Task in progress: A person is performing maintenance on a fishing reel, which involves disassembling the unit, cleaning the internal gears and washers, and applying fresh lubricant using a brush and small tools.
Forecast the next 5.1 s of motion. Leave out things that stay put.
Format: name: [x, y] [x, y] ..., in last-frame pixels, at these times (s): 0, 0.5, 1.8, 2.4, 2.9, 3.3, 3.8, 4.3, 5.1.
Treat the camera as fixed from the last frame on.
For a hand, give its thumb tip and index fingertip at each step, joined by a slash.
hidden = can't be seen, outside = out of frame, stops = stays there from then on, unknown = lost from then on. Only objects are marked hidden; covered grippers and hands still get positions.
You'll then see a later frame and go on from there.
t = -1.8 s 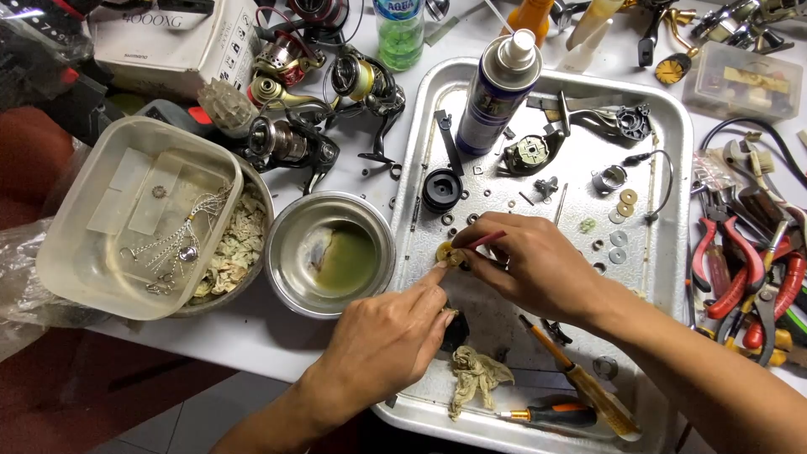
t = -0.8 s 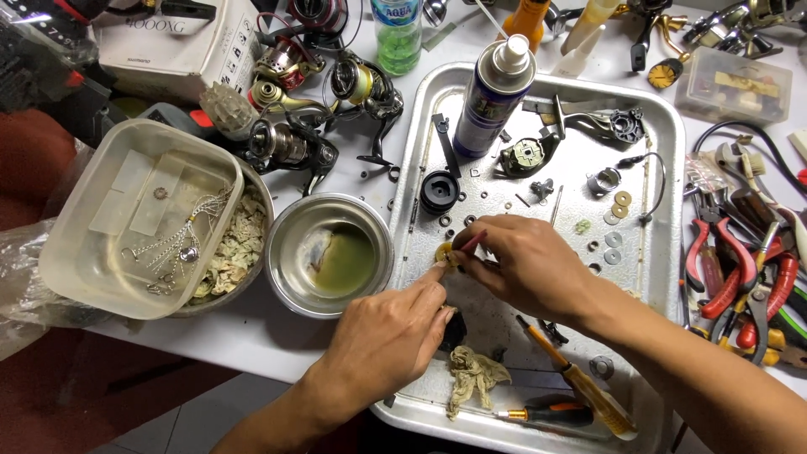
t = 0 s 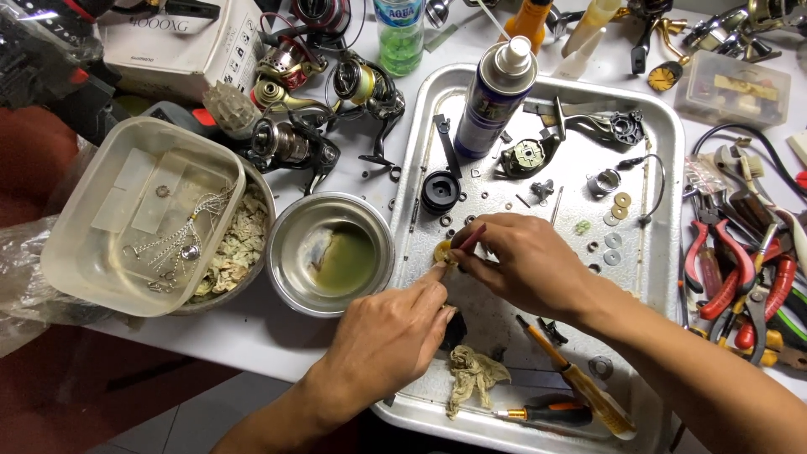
left hand: [449, 316]/[437, 306] [449, 312]/[435, 307] [454, 321]/[444, 308] stops

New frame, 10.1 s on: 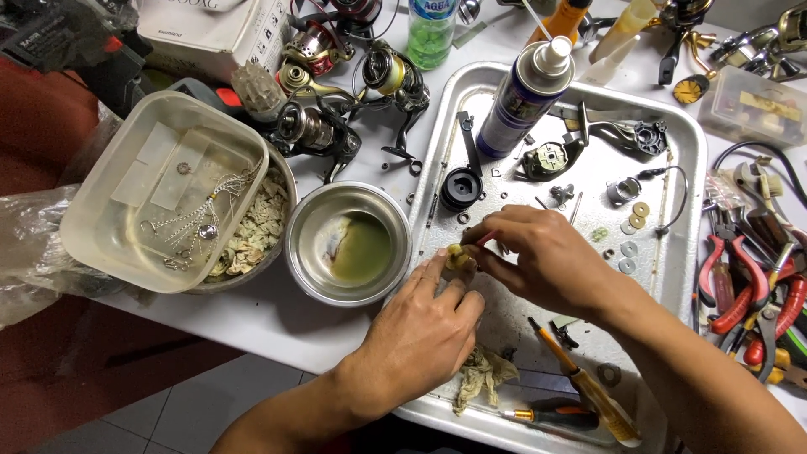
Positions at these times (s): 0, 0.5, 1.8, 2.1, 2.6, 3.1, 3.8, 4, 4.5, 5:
thin red-handled brush: [482, 241] [506, 227] [509, 213] [503, 219] [509, 219] [517, 215] [510, 225] [515, 225] [498, 215] [501, 206]
right hand: [475, 255]/[463, 246] [489, 242]/[483, 234] [496, 222]/[485, 223] [493, 232]/[477, 233] [502, 230]/[484, 229] [516, 227]/[492, 223] [504, 237]/[483, 232] [509, 238]/[488, 233] [489, 226]/[476, 229] [493, 217]/[484, 214]

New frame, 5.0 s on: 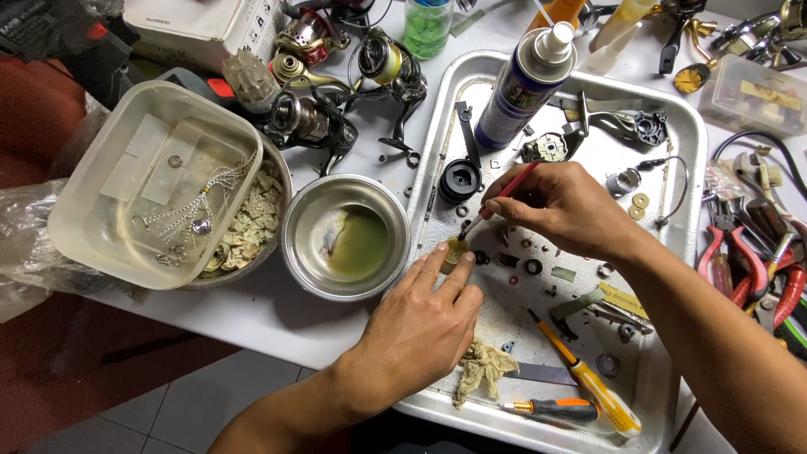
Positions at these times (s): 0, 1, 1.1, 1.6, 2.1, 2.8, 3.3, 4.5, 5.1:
thin red-handled brush: [501, 198] [492, 192] [483, 193] [495, 189] [490, 180] [505, 187] [503, 204] [489, 222] [534, 195]
right hand: [492, 209]/[483, 206] [478, 203]/[479, 209] [467, 205]/[474, 213] [479, 195]/[484, 202] [473, 185]/[484, 196] [492, 190]/[489, 201] [490, 209]/[484, 218] [477, 232]/[485, 235] [521, 201]/[514, 201]

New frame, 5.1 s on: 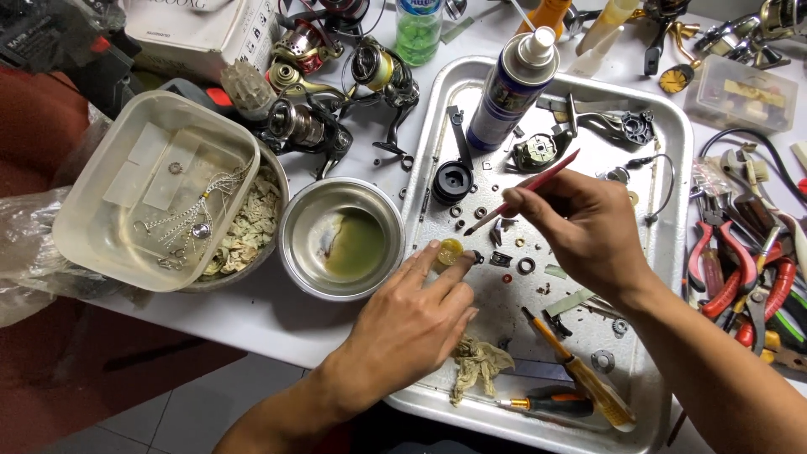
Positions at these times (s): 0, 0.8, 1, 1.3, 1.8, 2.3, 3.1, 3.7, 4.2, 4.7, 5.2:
thin red-handled brush: [522, 193] [504, 226] [504, 227] [516, 222] [676, 237] [643, 261] [629, 276] [483, 268] [641, 254] [666, 247] [639, 251]
small brass worm shaft: hidden hidden hidden hidden [498, 271] [573, 269] [532, 230] [478, 205] [517, 226] [561, 236] [552, 235]
black reel body housing: hidden [460, 320] [460, 320] [460, 320] [460, 320] [460, 320] [460, 320] [460, 320] [554, 306] [566, 295] [547, 288]
left hand: [476, 315]/[459, 312] [462, 314]/[460, 281] [462, 309]/[458, 289] [459, 312]/[461, 273] [490, 286]/[490, 275] [574, 268]/[557, 273] [520, 232]/[530, 222] [458, 197]/[466, 196] [504, 219]/[513, 216] [546, 221]/[549, 229] [538, 225]/[539, 239]
right hand: [510, 199]/[504, 200] [493, 239]/[485, 230] [495, 239]/[488, 233] [504, 235]/[497, 228] [655, 244]/[638, 220] [612, 280]/[606, 261] [611, 279]/[585, 258] [463, 308]/[457, 283] [567, 293]/[582, 249] [586, 291]/[609, 246] [560, 294]/[587, 245]

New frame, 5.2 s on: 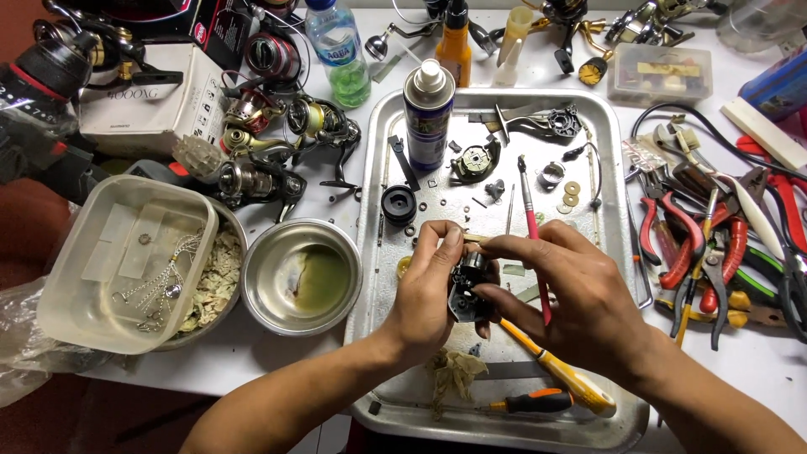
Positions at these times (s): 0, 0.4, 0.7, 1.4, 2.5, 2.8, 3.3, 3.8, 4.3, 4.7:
thin red-handled brush: [535, 240] [523, 242] [524, 242] [524, 320] [509, 313] [514, 320] [553, 303] [567, 296] [563, 305] [571, 323]
small brass worm shaft: [473, 238] [464, 242] [464, 242] [440, 225] [442, 228] [442, 227] [447, 230] [439, 258] [444, 279] [440, 277]
black reel body housing: [469, 289] [465, 293] [466, 294] [448, 266] [448, 268] [450, 269] [455, 274] [446, 290] [444, 299] [443, 301]
left hand: [456, 232]/[465, 244] [447, 234]/[460, 247] [453, 240]/[460, 244] [422, 221]/[436, 231] [426, 224]/[438, 234] [426, 224]/[438, 234] [431, 226]/[441, 235] [427, 270]/[431, 255] [430, 290]/[434, 275] [424, 286]/[429, 274]
right hand: [479, 292]/[487, 243] [470, 296]/[479, 246] [472, 296]/[476, 248] [515, 339]/[488, 311] [487, 315]/[469, 288] [486, 322]/[472, 291] [525, 303]/[514, 289] [549, 299]/[534, 288] [540, 309]/[531, 301] [538, 324]/[523, 312]

